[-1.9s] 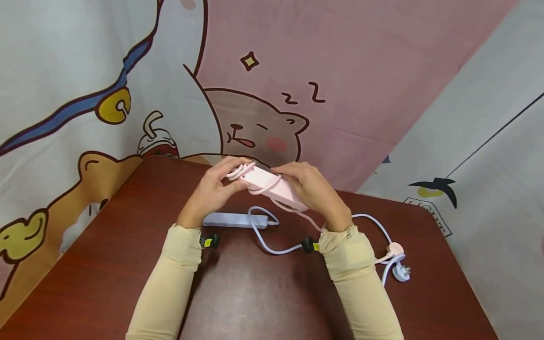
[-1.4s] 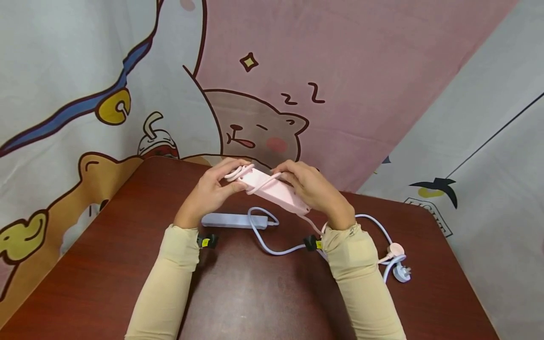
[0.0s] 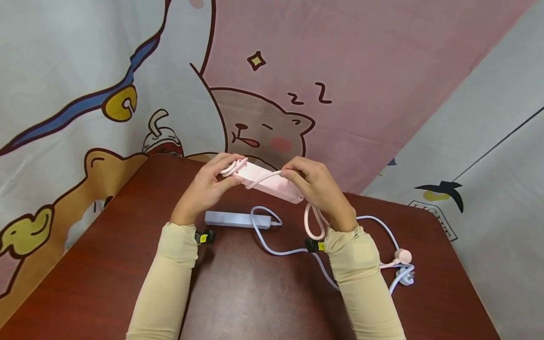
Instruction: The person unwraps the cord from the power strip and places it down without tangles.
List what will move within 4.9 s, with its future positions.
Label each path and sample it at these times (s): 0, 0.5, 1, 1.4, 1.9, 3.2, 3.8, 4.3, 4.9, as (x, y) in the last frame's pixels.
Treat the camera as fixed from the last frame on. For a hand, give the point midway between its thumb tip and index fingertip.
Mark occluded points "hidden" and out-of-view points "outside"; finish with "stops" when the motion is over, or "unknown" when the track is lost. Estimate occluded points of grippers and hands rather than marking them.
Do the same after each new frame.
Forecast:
pink power strip with cord: (267, 181) (261, 168) (262, 163) (262, 161) (270, 169) (276, 188) (265, 170) (268, 166) (270, 167)
left hand: (249, 170) (243, 159) (238, 155) (237, 154) (246, 159) (256, 172) (249, 161) (248, 157) (250, 161)
right hand: (288, 175) (288, 177) (285, 191) (288, 191) (304, 191) (328, 181) (321, 187) (322, 197) (322, 199)

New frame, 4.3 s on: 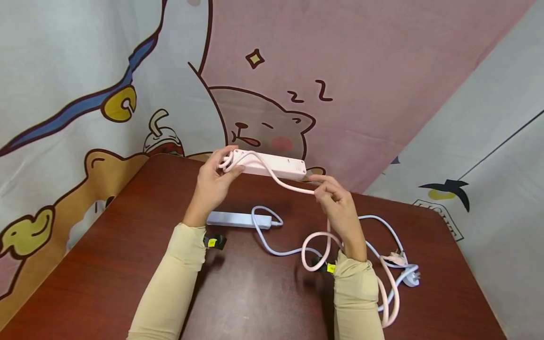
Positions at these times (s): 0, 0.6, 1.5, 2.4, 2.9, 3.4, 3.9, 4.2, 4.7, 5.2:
pink power strip with cord: (267, 165) (270, 167) (269, 164) (269, 172) (272, 193) (271, 190) (267, 187) (269, 188) (260, 184) (239, 170)
left hand: (247, 156) (249, 160) (246, 159) (244, 162) (249, 175) (251, 177) (252, 175) (252, 173) (243, 169) (229, 163)
right hand: (323, 197) (322, 199) (326, 204) (322, 196) (334, 186) (348, 179) (345, 179) (348, 178) (346, 181) (320, 204)

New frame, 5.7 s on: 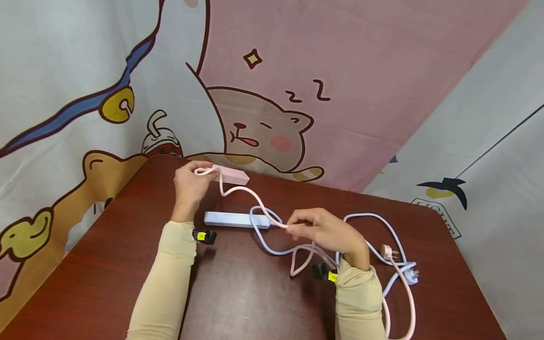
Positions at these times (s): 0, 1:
left hand: (220, 169) (218, 192)
right hand: (293, 233) (255, 269)

